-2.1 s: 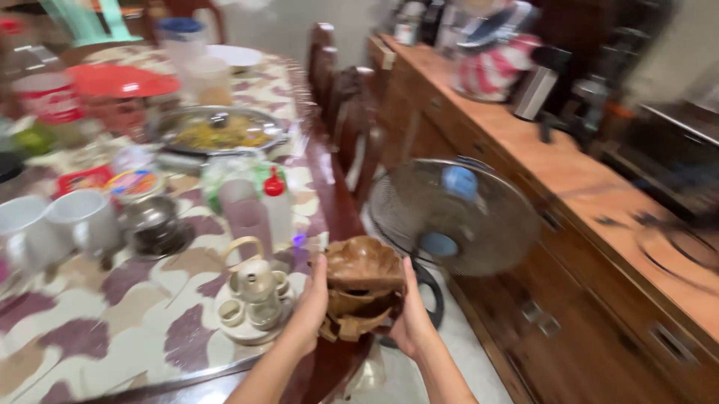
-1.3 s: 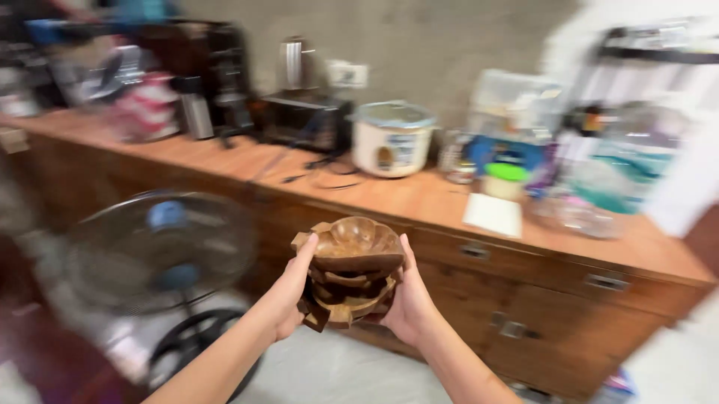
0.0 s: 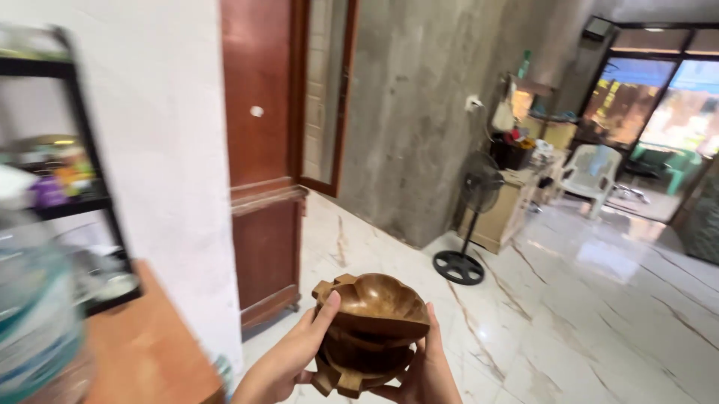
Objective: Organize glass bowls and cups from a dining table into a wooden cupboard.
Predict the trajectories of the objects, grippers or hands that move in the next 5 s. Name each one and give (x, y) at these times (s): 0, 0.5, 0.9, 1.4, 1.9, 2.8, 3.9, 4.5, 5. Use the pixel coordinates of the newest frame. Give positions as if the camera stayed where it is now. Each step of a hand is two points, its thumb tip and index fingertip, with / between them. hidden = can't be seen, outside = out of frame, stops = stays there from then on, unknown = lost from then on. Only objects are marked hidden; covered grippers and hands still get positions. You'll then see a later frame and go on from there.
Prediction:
small scalloped wooden bowl: (379, 299) (404, 227) (407, 191) (410, 166) (386, 143) (321, 125) (252, 139) (240, 153) (234, 147)
long two-section wooden dish: (377, 328) (404, 245) (407, 204) (410, 177) (387, 151) (323, 131) (255, 143) (245, 156) (241, 151)
leaf-shaped wooden dish: (371, 345) (396, 261) (401, 220) (404, 190) (383, 162) (321, 140) (255, 152) (247, 164) (243, 158)
leaf-shaped wooden dish: (362, 368) (405, 237) (412, 189) (415, 161) (401, 134) (339, 115) (265, 120) (253, 132) (251, 124)
leaf-shaped wooden dish: (343, 382) (386, 272) (396, 223) (401, 189) (387, 160) (327, 136) (259, 145) (251, 156) (246, 147)
left hand: (334, 295)/(330, 309) (375, 223)/(366, 243) (387, 184)/(379, 203) (395, 158)/(390, 174) (375, 140)/(370, 153) (315, 122)/(310, 132) (246, 136)/(244, 146) (234, 156)/(234, 162) (235, 145)/(226, 152)
right hand: (433, 305)/(394, 317) (440, 224)/(415, 235) (435, 189)/(415, 203) (433, 163)/(417, 175) (404, 140)/(392, 150) (336, 123)/(327, 131) (263, 135)/(255, 144) (249, 143)/(245, 154) (244, 144)/(240, 150)

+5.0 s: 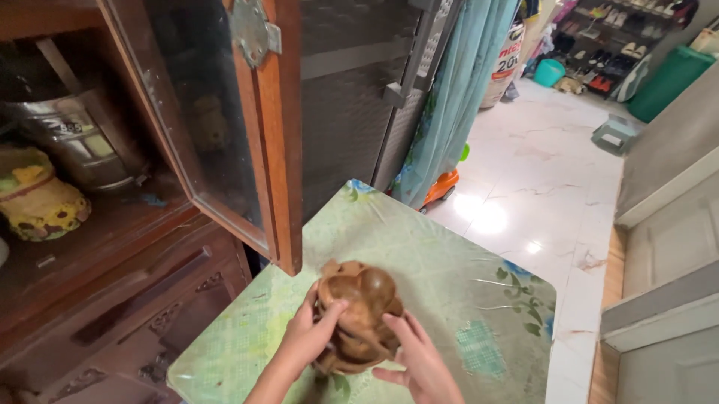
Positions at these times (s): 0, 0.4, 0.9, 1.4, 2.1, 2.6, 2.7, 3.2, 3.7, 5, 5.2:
small scalloped wooden bowl: (363, 292) (454, 323) (441, 326) (443, 324) (353, 320) (334, 317) (341, 318) (341, 295) (351, 287) outside hidden
long two-section wooden dish: (359, 327) (448, 351) (501, 323) (490, 330) (498, 319) (498, 319) (498, 319) (498, 319) (498, 319) hidden hidden
leaf-shaped wooden dish: (355, 342) (438, 359) (446, 356) (448, 353) (430, 308) (399, 324) (396, 334) (385, 337) (380, 344) hidden hidden
leaf-shaped wooden dish: (352, 358) (441, 375) (445, 377) (445, 377) (445, 377) (445, 377) (445, 377) (445, 377) (445, 377) hidden hidden
left hand: (346, 300)/(332, 282) (445, 333)/(406, 298) (435, 339)/(414, 316) (422, 334)/(406, 297) (334, 328)/(321, 295) (321, 319)/(307, 305) (322, 321)/(312, 309) (310, 319)/(315, 305) (322, 325)/(330, 299) unknown
right hand: (395, 317)/(394, 308) (475, 352)/(458, 350) (518, 347)/(507, 346) (496, 350)/(513, 339) (450, 307)/(444, 310) (404, 299)/(404, 297) (401, 305)/(402, 303) (393, 307)/(387, 293) (398, 279)/(387, 265) outside outside

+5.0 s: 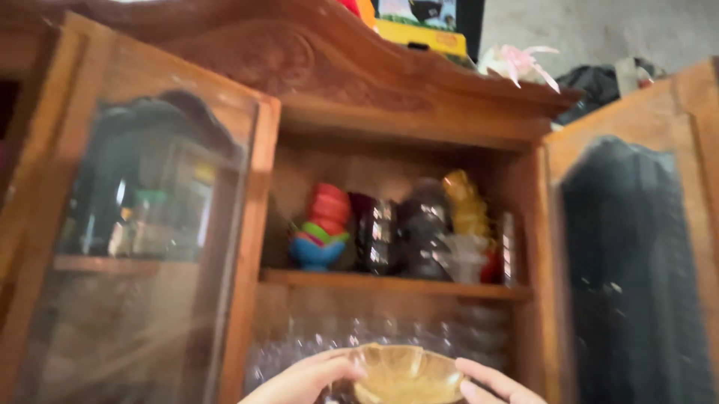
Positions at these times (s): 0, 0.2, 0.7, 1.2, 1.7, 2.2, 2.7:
small scalloped wooden bowl: (404, 376) (389, 304) (365, 245) (361, 261) (336, 207) (266, 247) (273, 253)
left hand: (359, 373)/(376, 359) (342, 290)/(352, 291) (332, 226)/(331, 232) (326, 244)/(325, 241) (316, 214)/(307, 203) (266, 246)/(241, 240) (252, 245)/(254, 245)
right hand: (465, 383)/(458, 368) (442, 312)/(436, 305) (400, 245)/(397, 242) (397, 257)/(392, 259) (358, 215)/(363, 195) (279, 231)/(274, 231) (277, 236)/(274, 236)

